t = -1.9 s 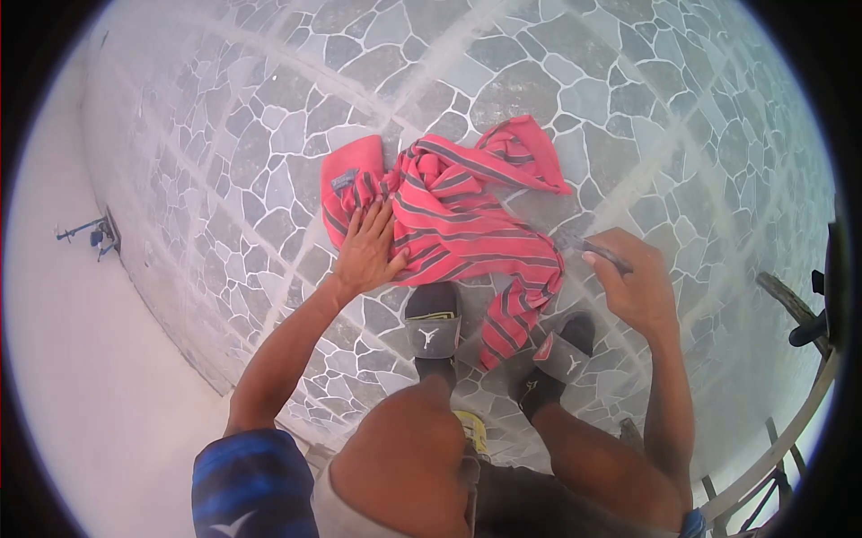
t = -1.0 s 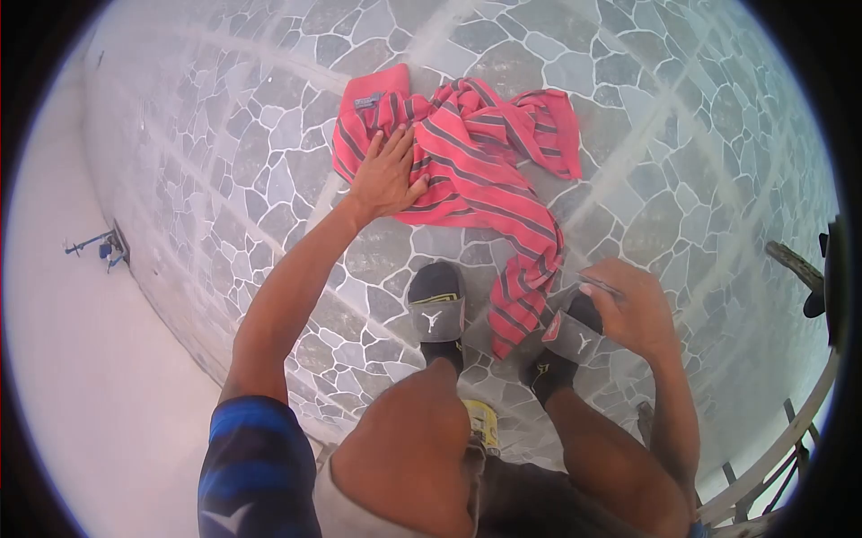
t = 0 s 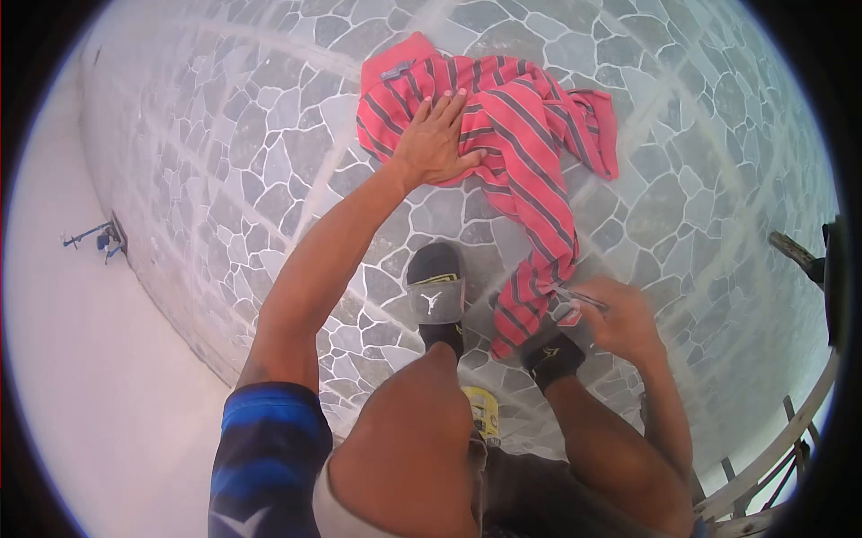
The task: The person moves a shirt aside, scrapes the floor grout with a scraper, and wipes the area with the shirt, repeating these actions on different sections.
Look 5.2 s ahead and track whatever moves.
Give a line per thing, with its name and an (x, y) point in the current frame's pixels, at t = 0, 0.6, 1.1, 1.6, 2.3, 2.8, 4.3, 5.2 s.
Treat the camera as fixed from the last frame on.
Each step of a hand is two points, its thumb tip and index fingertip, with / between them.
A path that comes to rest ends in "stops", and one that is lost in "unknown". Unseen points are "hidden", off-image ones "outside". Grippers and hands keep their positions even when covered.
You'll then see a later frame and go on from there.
pink striped shirt: (492, 134) (475, 148) (403, 206) (522, 195) (545, 237) (567, 234) (331, 219) (332, 240)
flat metal scraper: (576, 296) (569, 294) (594, 325) (585, 336) (579, 341) (570, 338) (527, 205) (599, 260)
left hand: (472, 160)/(464, 110) (456, 150)/(444, 104) (364, 238)/(350, 203) (525, 212)/(513, 166) (515, 231)/(516, 195) (555, 261)/(562, 220) (323, 277)/(315, 283) (330, 285)/(323, 288)
right hand: (584, 305)/(580, 292) (575, 303)/(566, 288) (596, 332)/(593, 319) (586, 342)/(582, 330) (579, 350)/(577, 337) (575, 347)/(570, 332) (537, 227)/(534, 217) (579, 237)/(577, 223)

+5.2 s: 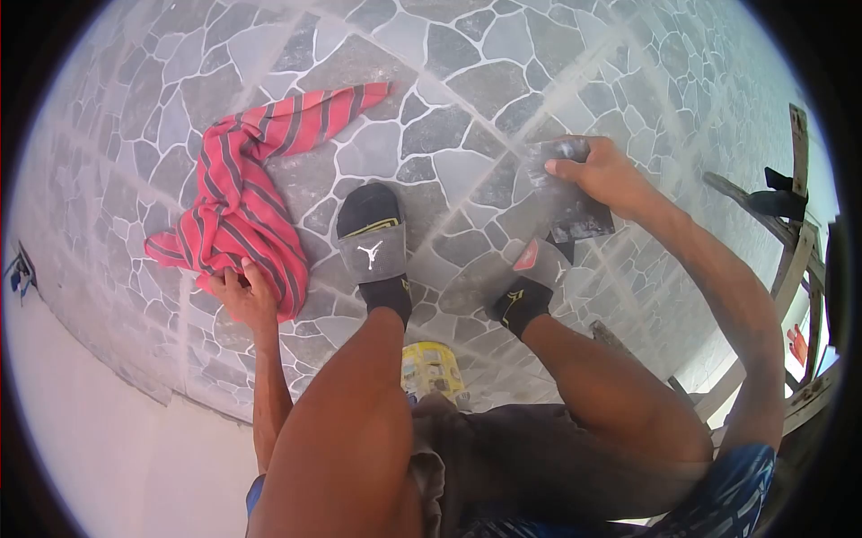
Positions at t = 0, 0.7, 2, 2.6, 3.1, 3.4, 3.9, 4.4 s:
pink striped shirt: (242, 202) (261, 170) (257, 167) (256, 161) (253, 164) (256, 160) stops
flat metal scraper: (571, 188) (504, 191) (505, 177) (475, 147) (488, 160) (483, 153) (478, 155) (458, 141)
left hand: (248, 258)/(239, 263) (271, 222)/(261, 223) (270, 221)/(263, 230) stops
right hand: (551, 164)/(541, 152) (514, 163)/(518, 160) (508, 151)/(510, 139) (484, 123)/(486, 114) (488, 129)/(490, 117) (487, 121)/(486, 113) (480, 123)/(480, 114) (467, 118)/(469, 107)

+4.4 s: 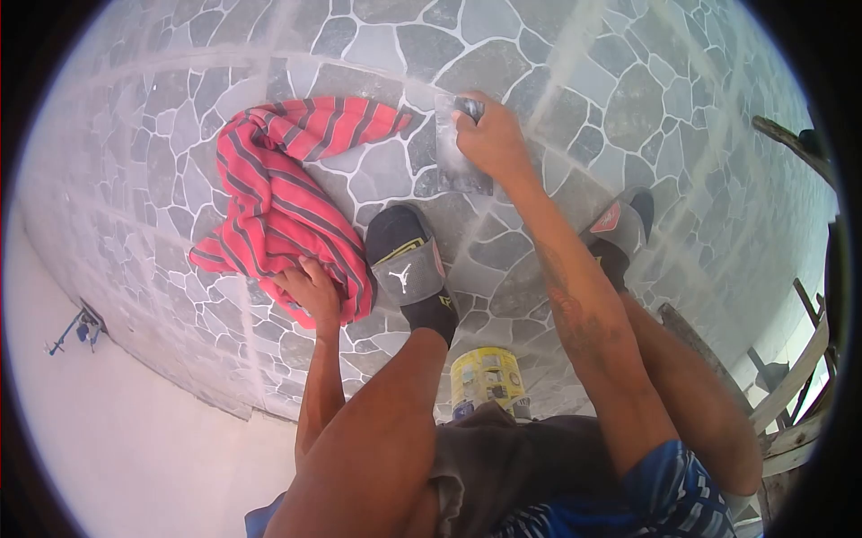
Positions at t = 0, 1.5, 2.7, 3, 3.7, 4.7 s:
pink striped shirt: (276, 202) (275, 207) (276, 200) (276, 203) (279, 202) (307, 141)
flat metal scraper: (462, 144) (429, 128) (537, 169) (538, 165) (519, 157) (627, 70)
left hand: (303, 258)/(304, 267) (305, 259)/(302, 264) (315, 254)/(305, 267) (318, 256)/(304, 267) (321, 253)/(304, 266) (371, 190)/(340, 174)
right hand: (463, 118)/(465, 103) (421, 93)/(423, 84) (534, 138)/(540, 126) (540, 138)/(542, 127) (517, 129)/(522, 115) (614, 19)/(614, 12)

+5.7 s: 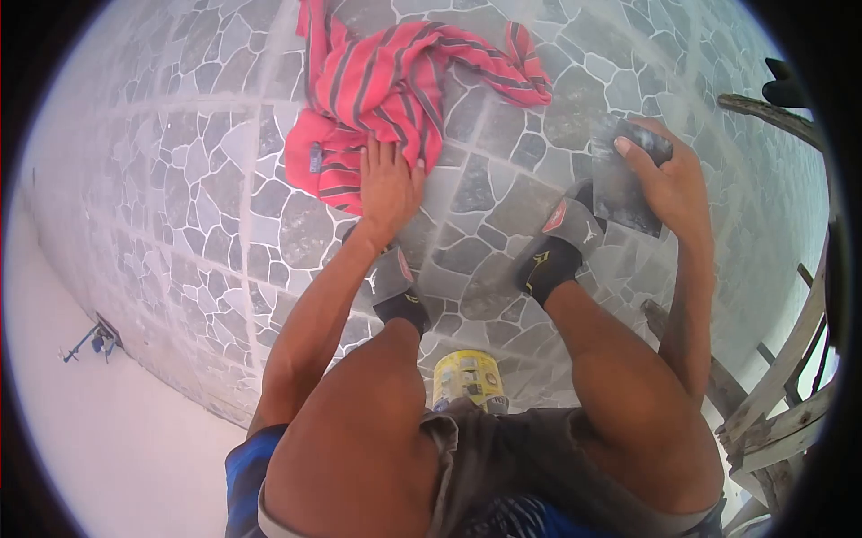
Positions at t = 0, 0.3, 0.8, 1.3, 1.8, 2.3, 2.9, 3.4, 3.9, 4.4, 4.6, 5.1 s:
pink striped shirt: (377, 101) (507, 179) (538, 25) (573, 14) (607, 102) (553, 52) (326, 214) (280, 248) stops
flat metal scraper: (628, 175) (634, 188) (643, 175) (658, 172) (685, 206) (699, 243) hidden hidden hidden hidden hidden hidden
yellow bucket: (467, 381) (467, 381) (467, 381) (467, 381) (467, 381) (467, 381) (467, 381) (467, 381) (467, 381) (460, 376) (463, 352) (469, 300)
left hand: (415, 168)/(395, 150) (465, 260)/(474, 227) (499, 60)/(493, 28) (541, 28)/(539, 7) (500, 178)/(514, 147) (500, 89)/(499, 60) (309, 280)/(290, 268) (321, 343)/(307, 336) (347, 372)/(337, 366) (449, 377)/(449, 373) (459, 349)/(443, 350) (379, 345)/(359, 341)
right hand: (624, 141)/(627, 129) (632, 162)/(634, 149) (642, 153)/(643, 146) (661, 149)/(660, 146) (689, 183)/(687, 182) (710, 223)/(711, 221) (617, 318)/(622, 316) (539, 308)/(543, 304) (504, 385)/(503, 388) (494, 379)/(497, 393) (499, 361)/(504, 379) (568, 372)/(562, 381)

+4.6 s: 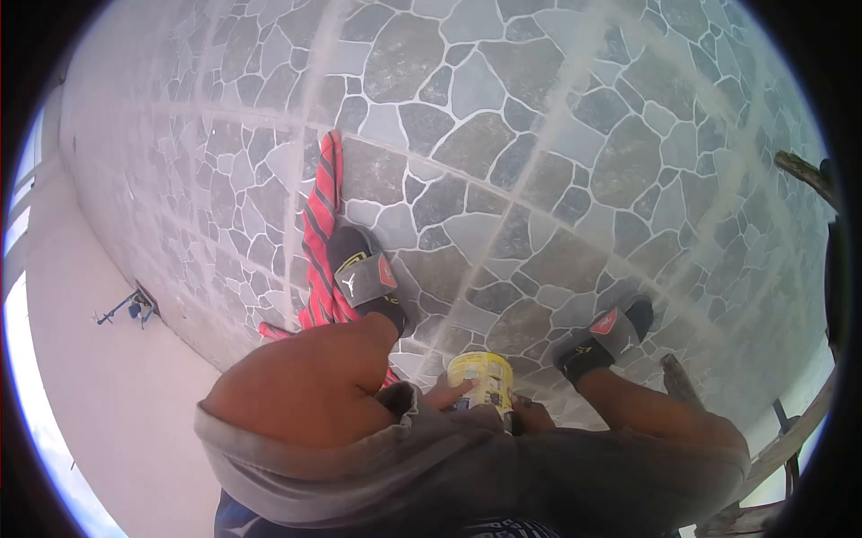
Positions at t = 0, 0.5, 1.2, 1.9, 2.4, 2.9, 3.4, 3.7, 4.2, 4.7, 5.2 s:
pink striped shirt: (321, 276) (321, 276) (321, 276) (251, 332) (254, 320) stops
flat metal scraper: hidden hidden hidden (388, 165) (374, 152) (332, 147) (322, 141) (356, 156) (314, 141) stops
yellow bucket: (481, 383) (495, 334) (457, 341) (398, 348) stops
left hand: (477, 381)/(464, 376) (405, 364)/(389, 356) (309, 313)/(297, 312) (292, 266)/(279, 266) stops
right hand: (512, 396)/(516, 411) (574, 417)/(568, 421) unknown

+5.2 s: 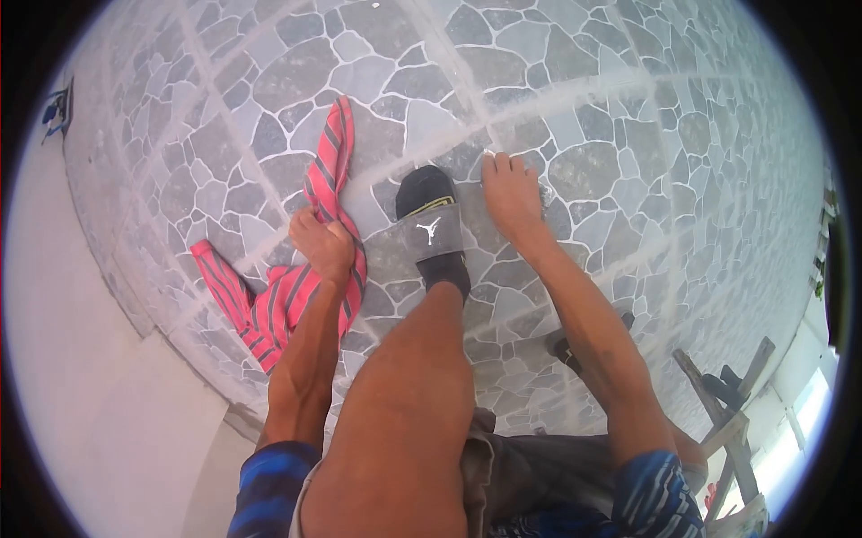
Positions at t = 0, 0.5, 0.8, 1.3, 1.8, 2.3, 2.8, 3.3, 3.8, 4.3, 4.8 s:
flat metal scraper: (493, 155) (498, 150) (501, 147) (524, 163) (521, 160) (505, 144) (524, 154) (542, 163) (545, 177) (529, 185) (538, 182)
right hand: (492, 174)/(492, 162) (495, 152)/(493, 140) (505, 158)/(504, 148) (512, 143)/(512, 132) (510, 141)/(509, 129) (505, 155)/(506, 142) (484, 158)/(486, 148) (527, 142)/(532, 139) (529, 158)/(528, 144) (526, 171)/(529, 158) (526, 160)/(525, 144)

